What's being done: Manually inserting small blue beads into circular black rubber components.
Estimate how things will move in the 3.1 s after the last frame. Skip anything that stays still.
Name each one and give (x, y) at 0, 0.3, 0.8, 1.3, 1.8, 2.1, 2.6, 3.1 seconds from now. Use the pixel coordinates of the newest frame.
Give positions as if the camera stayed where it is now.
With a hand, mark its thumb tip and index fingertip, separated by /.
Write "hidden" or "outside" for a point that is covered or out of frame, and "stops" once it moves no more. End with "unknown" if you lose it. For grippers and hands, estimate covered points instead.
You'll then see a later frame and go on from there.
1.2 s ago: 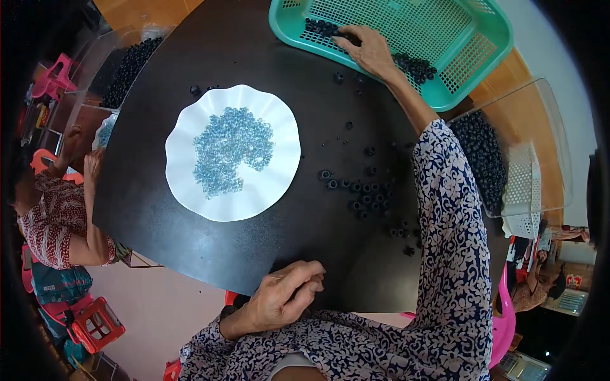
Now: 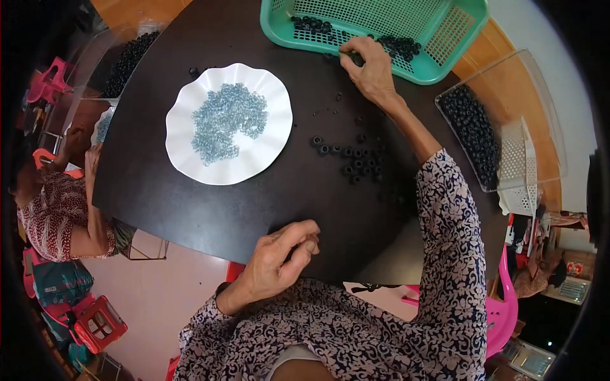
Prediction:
black rubber ring: (355, 59) (349, 77) (352, 41) hidden hidden hidden hidden hidden
left hand: (310, 240)/(316, 231) (310, 239)/(317, 230) (308, 238)/(316, 227) (310, 239)/(318, 229) (308, 238)/(317, 225) (305, 235)/(312, 223) (306, 233)/(313, 222) (305, 197)/(311, 186)
right hand: (344, 56)/(346, 50) (349, 81)/(349, 73) (356, 40)/(355, 33) (333, 53)/(332, 47) (388, 62)/(385, 59) (384, 85)/(383, 82) (368, 102)/(364, 88) (346, 173)/(331, 151)

